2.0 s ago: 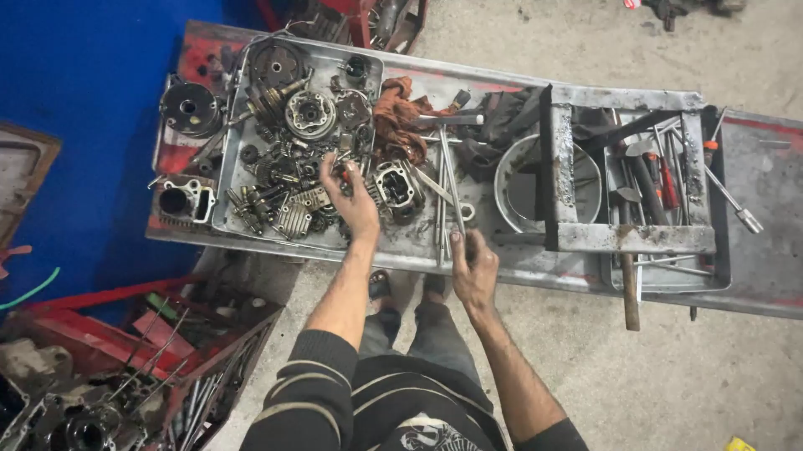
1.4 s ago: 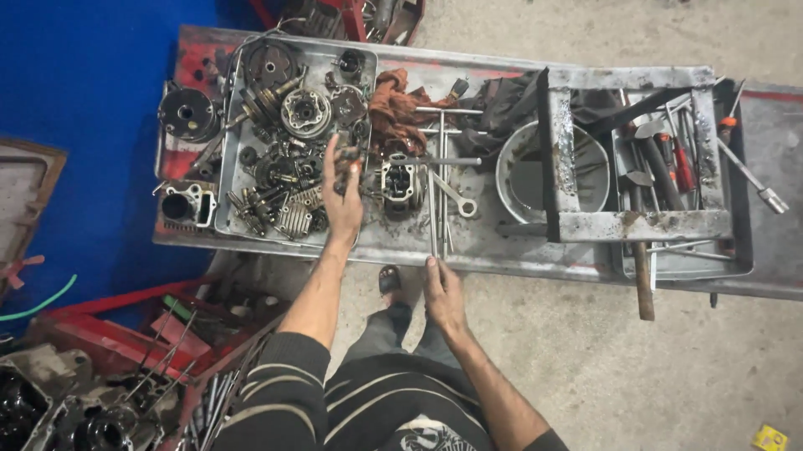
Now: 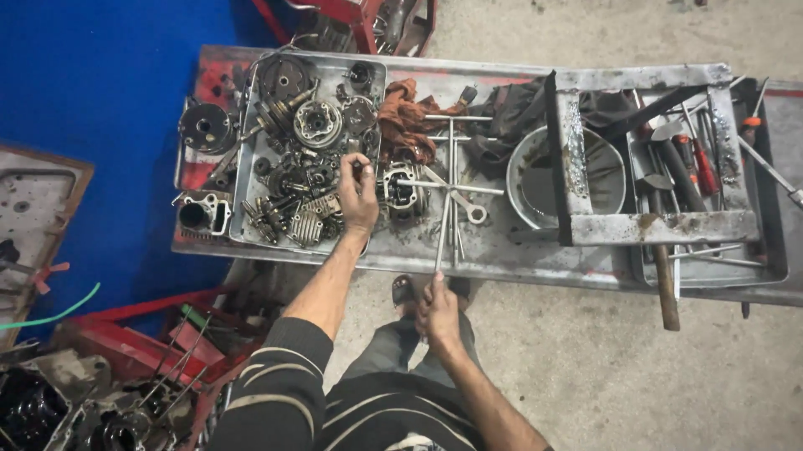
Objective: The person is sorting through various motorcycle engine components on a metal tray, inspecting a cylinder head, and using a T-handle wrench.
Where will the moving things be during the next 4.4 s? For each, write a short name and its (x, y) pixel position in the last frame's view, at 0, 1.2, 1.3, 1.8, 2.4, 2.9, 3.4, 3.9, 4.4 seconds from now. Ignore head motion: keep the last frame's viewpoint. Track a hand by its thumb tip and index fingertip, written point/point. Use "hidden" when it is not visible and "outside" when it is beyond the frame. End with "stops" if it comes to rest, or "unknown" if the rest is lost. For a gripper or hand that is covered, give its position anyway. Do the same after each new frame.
steel T-handle wrench: (443, 229) (442, 234) (466, 242) (443, 234) (445, 233) (415, 237) (408, 242) (381, 248) (432, 183)
small dark metal engine part: (358, 167) (355, 169) (354, 172) (349, 172) (348, 176) (340, 178) (340, 179) (339, 187) (289, 163)
left hand: (368, 168)/(369, 164) (363, 172)/(366, 167) (363, 175)/(366, 169) (355, 176)/(360, 171) (352, 179)/(359, 175) (345, 180)/(355, 176) (342, 179)/(353, 177) (351, 182)/(355, 184) (302, 168)/(276, 147)
right hand: (440, 272)/(429, 300) (438, 273)/(427, 304) (453, 272)/(432, 297) (439, 274)/(424, 304) (438, 276)/(424, 303) (417, 276)/(412, 306) (411, 283)/(406, 314) (392, 289)/(384, 315) (420, 219)/(416, 240)

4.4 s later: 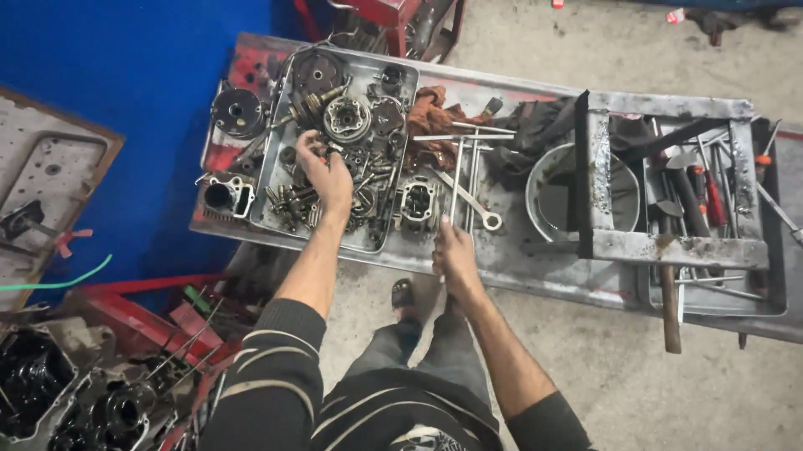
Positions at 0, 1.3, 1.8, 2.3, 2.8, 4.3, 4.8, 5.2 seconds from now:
steel T-handle wrench: (457, 184) (479, 174) stops
finned cylinder head: (418, 203) (434, 204) stops
orange-handled pliers: hidden (436, 164) (436, 164) (436, 164) (436, 164) (473, 192) (466, 205) (497, 198)
left hand: (333, 157)/(311, 134) (437, 225)/(433, 179) (432, 209)/(431, 202) (435, 206)/(431, 204) (435, 207)/(432, 203) (455, 221)/(430, 184) (446, 229)/(425, 196) (443, 223)/(428, 193)
right hand: (444, 216)/(439, 237) (450, 187)/(443, 182) (446, 186)/(445, 184) (443, 184)/(445, 185) (449, 184)/(448, 185) (473, 180)/(483, 180) (473, 188)/(481, 198) (487, 189)/(482, 199)

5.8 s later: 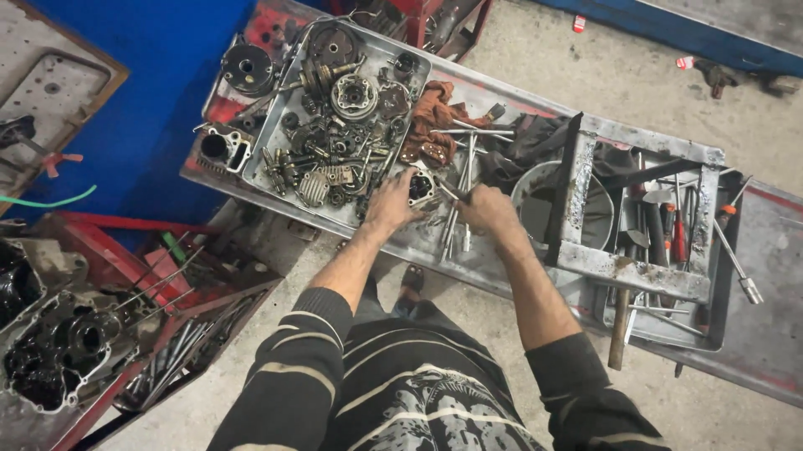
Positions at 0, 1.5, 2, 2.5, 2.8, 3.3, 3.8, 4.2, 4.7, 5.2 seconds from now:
orange-handled pliers: (457, 195) (440, 207) (445, 206) (452, 195) (441, 178) (427, 155) (453, 164) (454, 180) (459, 200) (448, 205)
left hand: (426, 217)/(417, 175) (427, 215)/(419, 168) (425, 218)/(419, 171) (425, 218)/(418, 171) (427, 217)/(419, 168) (428, 216)/(422, 169) (413, 198)/(418, 189) (416, 187)/(415, 190) (408, 178)/(394, 145) (436, 215)/(410, 174)
right hand: (462, 198)/(471, 210) (435, 209)/(441, 226) (436, 211)/(445, 227) (460, 197)/(466, 198) (456, 181)/(462, 183) (436, 160)/(439, 170) (456, 169)/(463, 164) (447, 191)/(457, 199) (450, 205)/(453, 220) (447, 210)/(458, 221)

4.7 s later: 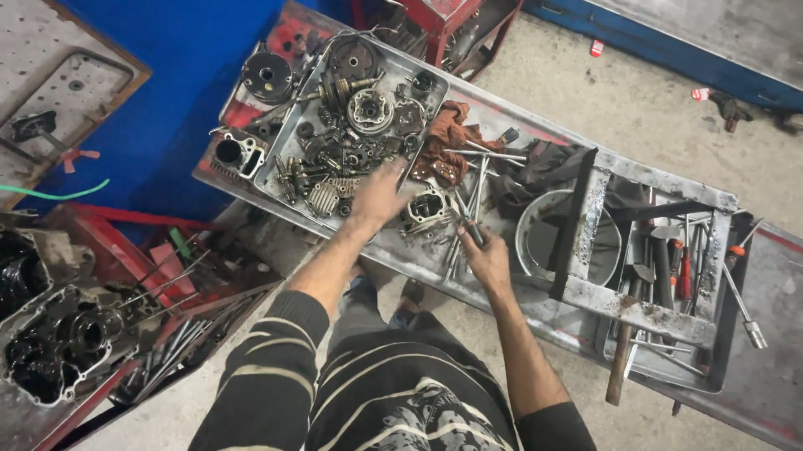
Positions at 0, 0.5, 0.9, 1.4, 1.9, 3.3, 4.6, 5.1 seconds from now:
steel T-handle wrench: (476, 200) (476, 200) (476, 200) (476, 200) (476, 200) (485, 200) (401, 241) (398, 235)
finned cylinder head: (427, 209) (433, 210) (431, 211) (431, 209) (421, 213) (431, 208) (431, 226) (431, 226)
orange-handled pliers: (468, 223) (456, 226) (445, 229) (449, 227) (447, 197) hidden (492, 275) (492, 249)
left hand: (419, 197)/(407, 163) (444, 235)/(420, 193) (451, 231)/(421, 193) (444, 230)/(420, 190) (425, 240)/(395, 203) (432, 249)/(460, 230) (379, 198)/(382, 190) (410, 223)/(414, 214)
right hand: (458, 228)/(460, 242) (455, 232)/(465, 243) (446, 222)/(452, 230) (443, 227)/(449, 240) (446, 206)/(451, 223) (480, 231)/(487, 227) (427, 274)/(422, 272) (483, 262)/(499, 250)

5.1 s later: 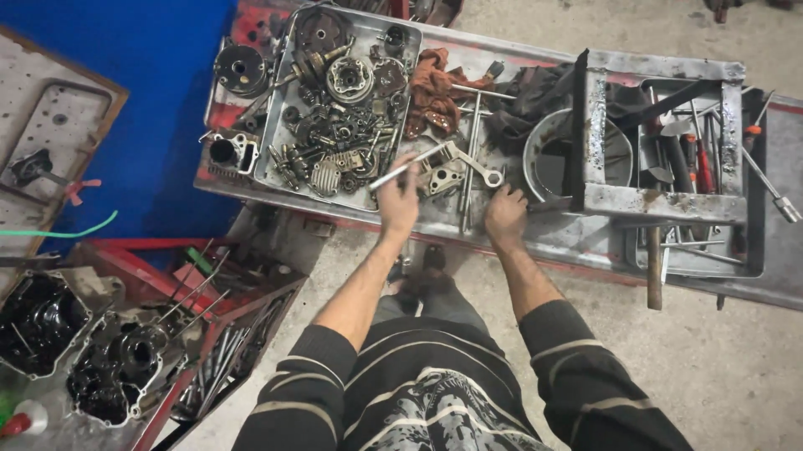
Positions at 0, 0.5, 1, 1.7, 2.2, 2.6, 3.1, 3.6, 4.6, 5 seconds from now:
steel T-handle wrench: (408, 182) (429, 178) (389, 209) (378, 201) (458, 172) (475, 142) stops
finned cylinder head: (439, 172) (438, 169) (447, 166) (429, 152) (427, 167) (439, 157) (432, 166) (432, 166) stops
orange-handled pliers: (503, 185) (495, 193) (486, 169) (517, 156) (467, 208) (497, 160) stops
orange rag: (435, 91) (435, 91) (435, 91) (435, 91) (435, 91) (435, 91) (435, 91) (435, 91) (433, 74) outside
left hand: (417, 169)/(419, 159) (434, 186)/(441, 175) (457, 182)/(463, 174) (440, 167)/(449, 159) (461, 142)/(454, 144) (447, 175)/(427, 128) (434, 164)/(412, 158) (427, 171)/(423, 161) (404, 160)/(400, 155) (396, 84)/(407, 96)
right hand: (497, 202)/(511, 186) (494, 197)/(485, 200) (479, 197)/(497, 142) (506, 159)/(523, 149) (453, 216)/(459, 207) (481, 161)/(503, 149) (458, 199)/(453, 170) (471, 196)/(484, 165) (431, 107)/(433, 100) (485, 20)/(489, 10)

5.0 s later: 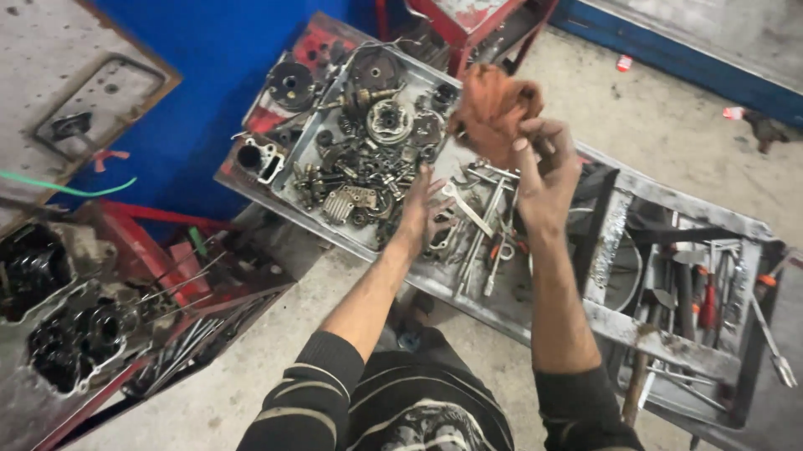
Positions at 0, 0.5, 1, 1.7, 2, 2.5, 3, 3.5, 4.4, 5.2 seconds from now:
orange rag: (494, 113) (425, 198) (434, 222) (522, 213) (782, 321) (767, 390) (737, 354) (732, 344) outside outside
long T-handle socket wrench: (765, 328) (765, 328) (765, 328) (765, 328) (765, 328) (765, 328) (765, 328) outside outside (481, 144)
left hand: (421, 163)/(431, 169) (429, 185)/(459, 187) (433, 203)/(455, 235) (543, 225)/(562, 224) (783, 345)/(781, 325) (781, 410)/(766, 430) (756, 370)/(738, 368) (738, 344)/(721, 340) outside (460, 190)/(464, 184)
right hand: (519, 137)/(525, 129) (428, 251)/(425, 199) (430, 235)/(433, 225) (576, 183)/(539, 211) outside outside/(784, 406) (742, 363)/(722, 355) (791, 347)/(791, 345) outside (499, 101)/(496, 98)

